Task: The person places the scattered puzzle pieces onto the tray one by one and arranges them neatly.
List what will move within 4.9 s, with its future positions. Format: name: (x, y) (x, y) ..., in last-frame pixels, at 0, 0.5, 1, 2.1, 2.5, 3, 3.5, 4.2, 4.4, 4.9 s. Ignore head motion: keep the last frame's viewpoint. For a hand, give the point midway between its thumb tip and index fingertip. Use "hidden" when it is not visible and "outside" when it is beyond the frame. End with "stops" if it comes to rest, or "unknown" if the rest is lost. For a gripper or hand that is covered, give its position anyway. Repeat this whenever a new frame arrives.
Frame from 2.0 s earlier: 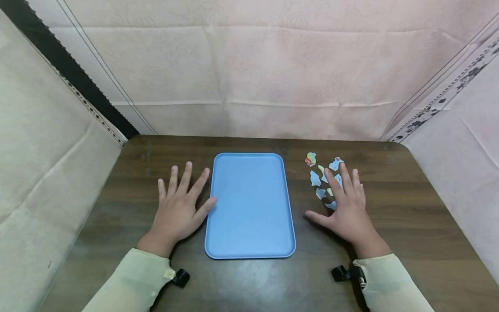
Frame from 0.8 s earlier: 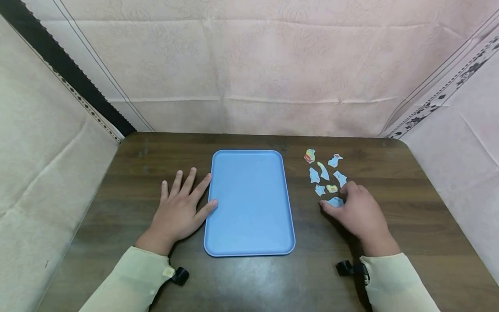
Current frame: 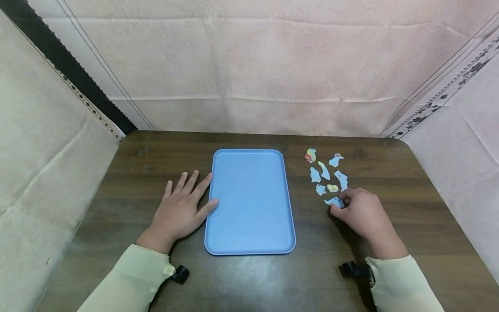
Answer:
light blue tapered puzzle piece: (336, 202) (322, 200) (313, 198) (284, 178) (272, 169) (253, 158) (235, 159) (227, 164) stops
right hand: (332, 204) (322, 202) (312, 200) (284, 180) (272, 170) (252, 159) (234, 160) (224, 165) stops

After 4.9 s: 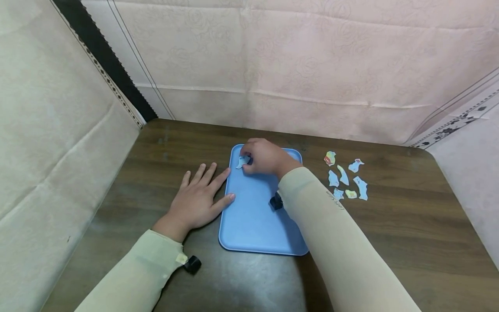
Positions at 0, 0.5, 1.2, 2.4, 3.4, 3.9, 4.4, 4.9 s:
long light blue puzzle piece: (362, 187) (362, 187) (362, 187) (362, 187) (362, 186) (361, 188) (366, 185) (343, 170)
right hand: (240, 162) (240, 161) (255, 161) (341, 178) (357, 187) (357, 187) (361, 184) (338, 171)

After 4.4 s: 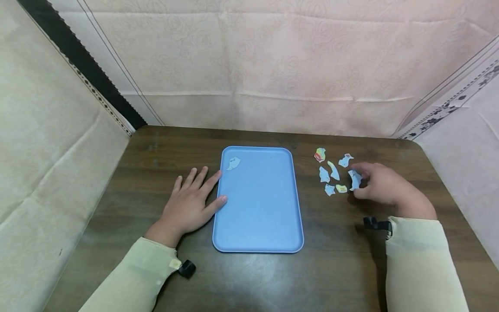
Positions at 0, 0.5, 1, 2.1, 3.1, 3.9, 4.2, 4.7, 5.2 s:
long light blue puzzle piece: (355, 179) (331, 166) (290, 162) (249, 158) stops
right hand: (350, 179) (327, 167) (288, 162) (247, 157) (246, 158) (265, 155) (290, 153) (317, 169) (318, 172)

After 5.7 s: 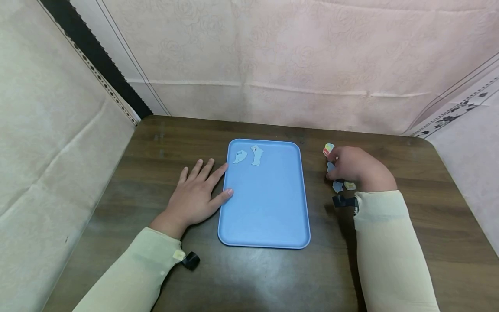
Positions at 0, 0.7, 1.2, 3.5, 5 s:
short light blue puzzle piece: (331, 168) (301, 154) (284, 156) (271, 156) (271, 156)
right hand: (327, 168) (297, 154) (279, 156) (279, 149) (352, 156)

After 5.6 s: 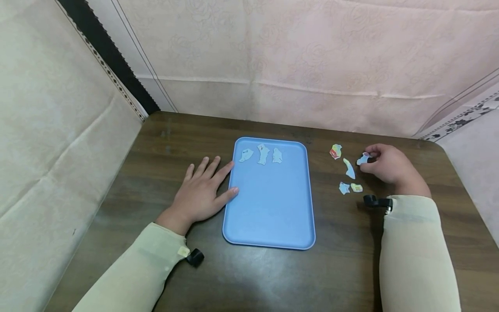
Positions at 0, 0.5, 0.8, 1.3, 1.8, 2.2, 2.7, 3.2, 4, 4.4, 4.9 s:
blue puzzle piece with red spot: (363, 159) (355, 149) (336, 151) (306, 153) (292, 156) stops
curved blue and yellow puzzle piece: (349, 169) (349, 169) (349, 169) (349, 169) (349, 169) (349, 169) (349, 169) (349, 169) (348, 165) (346, 165) (347, 158)
right hand: (363, 158) (352, 148) (333, 151) (304, 153) (290, 155) (287, 156) (287, 155) (314, 147) (344, 167) (343, 167) (343, 159)

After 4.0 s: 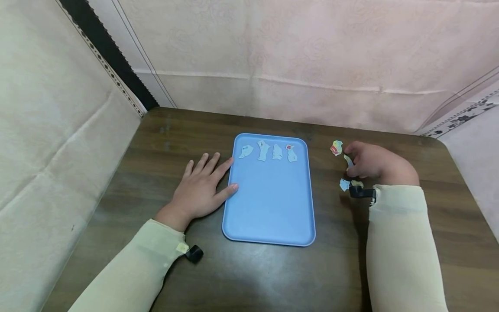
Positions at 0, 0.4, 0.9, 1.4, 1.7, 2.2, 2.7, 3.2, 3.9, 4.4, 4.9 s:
curved blue and yellow puzzle piece: (349, 162) (347, 161) (348, 154) (294, 160) (268, 160) (245, 165) (245, 168) (245, 172) stops
right hand: (345, 164) (344, 164) (344, 156) (291, 163) (266, 164) (241, 167) (238, 169) (244, 166) (331, 161) (356, 182) (354, 184)

